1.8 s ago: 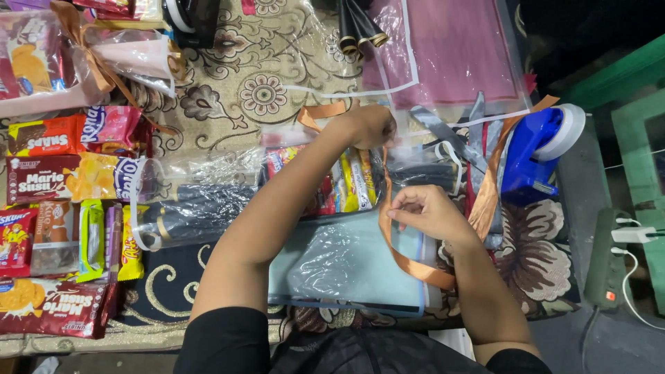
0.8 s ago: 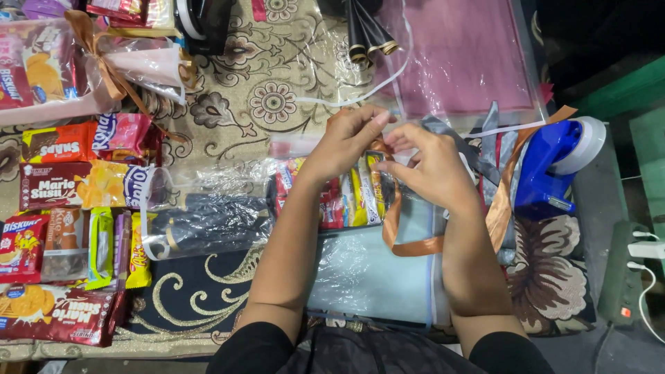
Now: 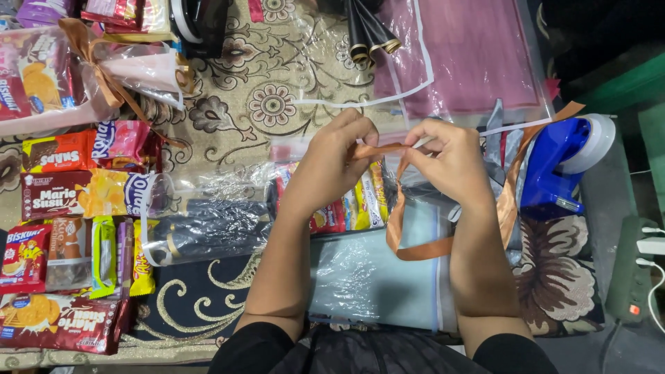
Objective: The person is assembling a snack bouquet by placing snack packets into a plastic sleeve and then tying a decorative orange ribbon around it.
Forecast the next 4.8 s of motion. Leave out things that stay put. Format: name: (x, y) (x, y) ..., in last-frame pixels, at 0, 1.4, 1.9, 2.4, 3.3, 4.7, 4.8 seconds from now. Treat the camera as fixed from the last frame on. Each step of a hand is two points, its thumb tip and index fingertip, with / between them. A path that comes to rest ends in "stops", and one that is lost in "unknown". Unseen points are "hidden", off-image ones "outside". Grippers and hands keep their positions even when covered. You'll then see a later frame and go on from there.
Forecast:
left hand: (372, 159)/(372, 149) (409, 153)/(408, 136) (403, 140)/(398, 142) (393, 138)/(388, 129) (386, 127)/(387, 124) (407, 168)/(407, 166) (403, 166)/(405, 166)
right hand: (403, 150)/(407, 146) (419, 148)/(424, 148) (401, 172)/(414, 156) (406, 150)/(417, 133) (394, 171)/(397, 153) (430, 145)/(422, 144) (421, 150)/(417, 144)

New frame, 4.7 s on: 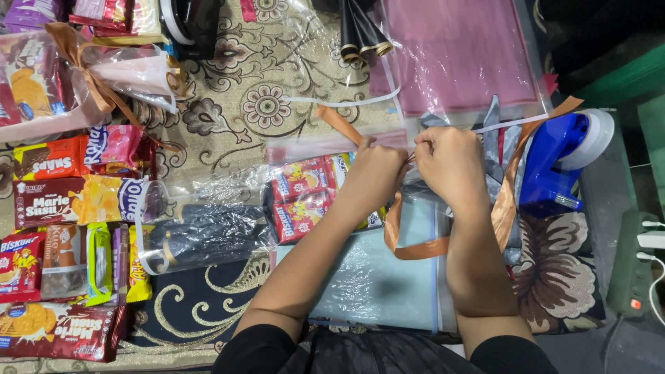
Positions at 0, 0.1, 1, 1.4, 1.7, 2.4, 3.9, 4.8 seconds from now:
orange satin ribbon: (403, 166) (404, 164) (402, 157) (400, 157) (394, 160) (390, 155) (397, 154) (403, 159)
left hand: (403, 168)/(404, 165) (400, 166)/(401, 165) (394, 170)/(399, 165) (406, 164)/(402, 156) (398, 152)/(376, 106) (379, 128)/(333, 91) (393, 177)/(390, 171) (388, 148)/(389, 148)
right hand: (426, 144)/(419, 144) (417, 150)/(413, 144) (420, 149)/(405, 142) (415, 152)/(410, 125) (398, 170)/(401, 153) (383, 167)/(391, 153) (408, 153)/(398, 139) (409, 136)/(403, 152)

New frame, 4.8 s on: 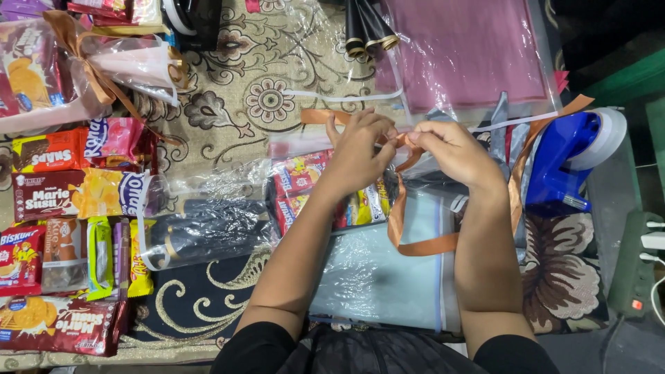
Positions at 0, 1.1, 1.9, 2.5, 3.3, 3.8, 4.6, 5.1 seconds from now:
orange satin ribbon: (408, 156) (407, 156) (405, 153) (402, 155) (398, 164) (399, 168) stops
left hand: (394, 144)/(395, 144) (395, 147)/(414, 138) (405, 135)/(409, 136) (394, 164)/(395, 158) (393, 162)/(392, 164) stops
right hand: (415, 133)/(409, 149) (414, 144)/(412, 134) (414, 134)/(417, 124) (421, 132)/(427, 120) (432, 197)/(424, 179) (421, 200)/(419, 200) (393, 253)/(386, 242) (426, 205)/(413, 194)

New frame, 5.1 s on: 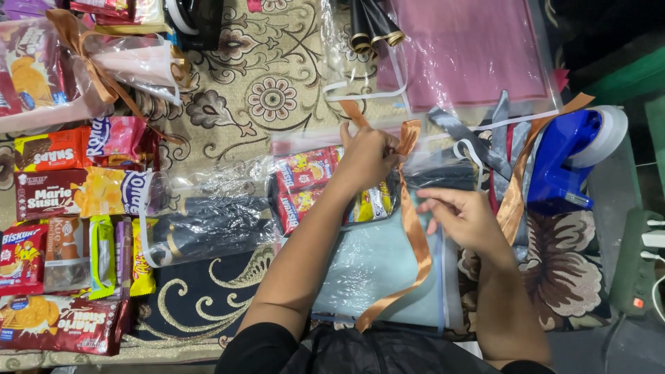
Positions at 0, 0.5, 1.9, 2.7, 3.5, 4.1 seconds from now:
right hand: (429, 205)/(416, 194) (418, 200)/(414, 194) (422, 174)/(419, 166) (418, 174)/(435, 153) (416, 175)/(414, 158) (417, 172)/(413, 170)

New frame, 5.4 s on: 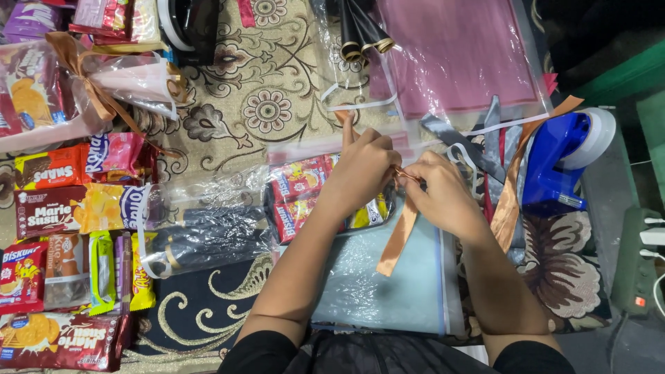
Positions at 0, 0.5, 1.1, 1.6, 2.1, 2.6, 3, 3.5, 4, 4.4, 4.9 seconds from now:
left hand: (392, 171)/(395, 167) (390, 165)/(386, 153) (393, 189)/(387, 179) (414, 163)/(393, 176) (412, 160)/(390, 180) (404, 164)/(389, 174) (400, 166)/(390, 165) (402, 164)/(397, 158) (394, 166)/(397, 155) stops
right hand: (409, 183)/(404, 183) (406, 173)/(398, 177) (406, 172)/(395, 171) (409, 170)/(397, 174) (409, 172)/(399, 175) (405, 173)/(394, 171) (410, 178)/(412, 165) (413, 170)/(407, 175) (421, 208)/(415, 178) (410, 184)/(407, 172) (411, 186)/(427, 174)

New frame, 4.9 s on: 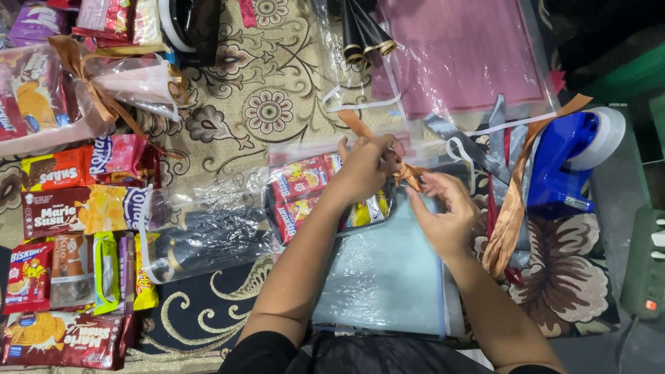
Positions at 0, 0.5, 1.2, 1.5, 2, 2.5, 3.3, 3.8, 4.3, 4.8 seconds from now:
left hand: (393, 166)/(398, 160) (398, 164)/(401, 152) (399, 160)/(407, 143) (399, 169)/(403, 144) (396, 160)/(403, 162) (390, 165)/(396, 165) (382, 165)/(402, 160) (378, 164)/(396, 159) (391, 163)/(392, 150) (399, 183)/(396, 175)
right hand: (412, 187)/(427, 175) (407, 188)/(400, 195) (408, 195)/(398, 200) (406, 193)/(396, 192) (404, 192)/(403, 196) (405, 195)/(399, 197) (405, 204)/(401, 210) (403, 209)/(404, 217) (420, 195)/(422, 186) (422, 181)/(428, 187)

